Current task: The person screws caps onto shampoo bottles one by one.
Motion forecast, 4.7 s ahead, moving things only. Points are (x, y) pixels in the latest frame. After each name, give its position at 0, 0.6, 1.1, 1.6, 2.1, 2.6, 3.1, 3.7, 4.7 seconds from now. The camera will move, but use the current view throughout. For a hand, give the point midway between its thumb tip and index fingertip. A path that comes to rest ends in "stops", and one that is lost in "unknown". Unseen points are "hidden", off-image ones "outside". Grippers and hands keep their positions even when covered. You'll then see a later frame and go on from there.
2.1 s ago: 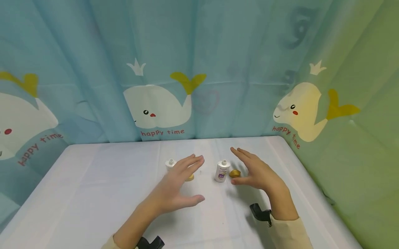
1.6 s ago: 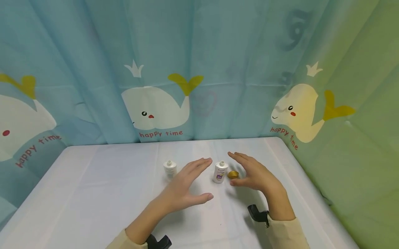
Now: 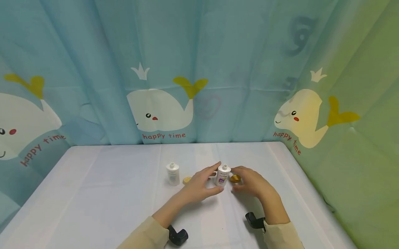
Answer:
white shampoo bottle with purple label: (223, 176) (223, 175) (223, 175) (218, 176) (209, 175) (206, 174) stops
gold bottle cap: (235, 178) (235, 179) (235, 181) (231, 177) (226, 170) (222, 163) (215, 165) stops
left hand: (222, 175) (224, 175) (223, 176) (219, 176) (210, 176) stops
right hand: (231, 180) (233, 184) (233, 183) (231, 178) (224, 170) (224, 163) (218, 169) stops

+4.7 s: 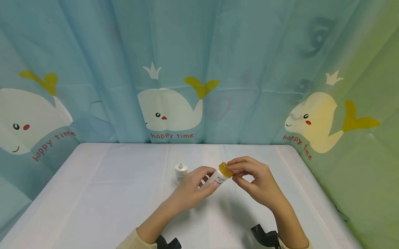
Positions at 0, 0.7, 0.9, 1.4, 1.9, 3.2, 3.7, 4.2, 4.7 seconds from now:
gold bottle cap: (226, 169) (227, 173) (226, 171) (224, 170) (224, 170) (225, 171) (226, 176) (227, 179) (228, 181)
left hand: (218, 181) (220, 182) (218, 181) (216, 180) (217, 180) (217, 181) (219, 183) (219, 188) (221, 190)
right hand: (230, 175) (228, 175) (227, 174) (226, 174) (226, 174) (225, 173) (226, 179) (226, 184) (226, 186)

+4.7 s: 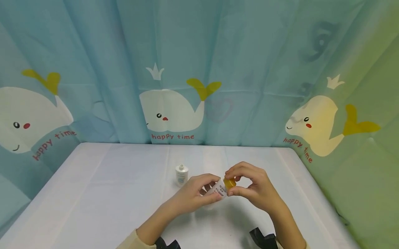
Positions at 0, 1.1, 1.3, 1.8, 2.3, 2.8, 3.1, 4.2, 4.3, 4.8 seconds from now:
white shampoo bottle with purple label: (219, 189) (216, 185) (216, 185) (216, 184) (215, 183) (216, 182) (215, 182) (220, 176) (222, 176) (231, 173)
gold bottle cap: (229, 183) (227, 179) (227, 180) (228, 179) (228, 178) (226, 176) (225, 175) (223, 164) (225, 164) (234, 162)
left hand: (223, 191) (220, 186) (220, 186) (220, 186) (219, 186) (219, 184) (218, 183) (222, 172) (223, 173) (231, 170)
right hand: (227, 188) (225, 182) (225, 182) (225, 182) (224, 181) (223, 178) (222, 178) (226, 177) (228, 176) (236, 173)

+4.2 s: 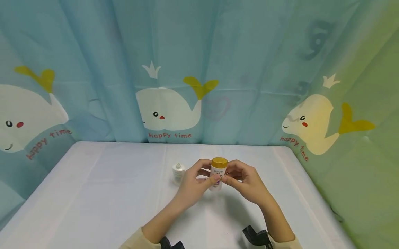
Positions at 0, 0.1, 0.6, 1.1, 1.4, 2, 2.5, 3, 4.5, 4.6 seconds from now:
white shampoo bottle with purple label: (217, 175) (219, 175) (228, 171) (233, 172) (236, 173) (237, 177) stops
gold bottle cap: (219, 163) (222, 163) (231, 161) (236, 162) (238, 163) (241, 166) stops
left hand: (218, 171) (220, 172) (228, 168) (233, 169) (235, 170) (237, 173) (235, 171) (226, 163) (176, 167) (176, 169)
right hand: (223, 175) (225, 175) (232, 172) (237, 171) (239, 171) (242, 173) (242, 171) (242, 163) (191, 179) (190, 180)

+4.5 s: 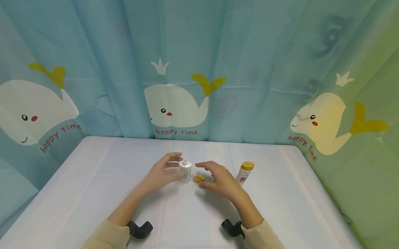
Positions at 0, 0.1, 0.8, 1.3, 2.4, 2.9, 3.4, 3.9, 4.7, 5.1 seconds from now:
white shampoo bottle with pale label: (185, 172) (185, 172) (185, 171) (186, 171) (197, 172) (200, 177) stops
gold bottle cap: (199, 178) (199, 178) (199, 180) (200, 185) (216, 162) (209, 167) (209, 167) (211, 169) (208, 167) (209, 167)
left hand: (182, 164) (183, 166) (186, 171) (188, 171) (197, 175) (201, 179) stops
right hand: (197, 176) (196, 177) (196, 182) (198, 185) (217, 165) (211, 170) stops

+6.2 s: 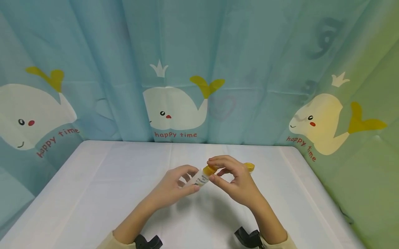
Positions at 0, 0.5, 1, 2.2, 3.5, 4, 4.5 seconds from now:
gold bottle cap: (209, 169) (208, 167) (210, 171) (211, 173) (213, 176) (212, 173) (200, 166)

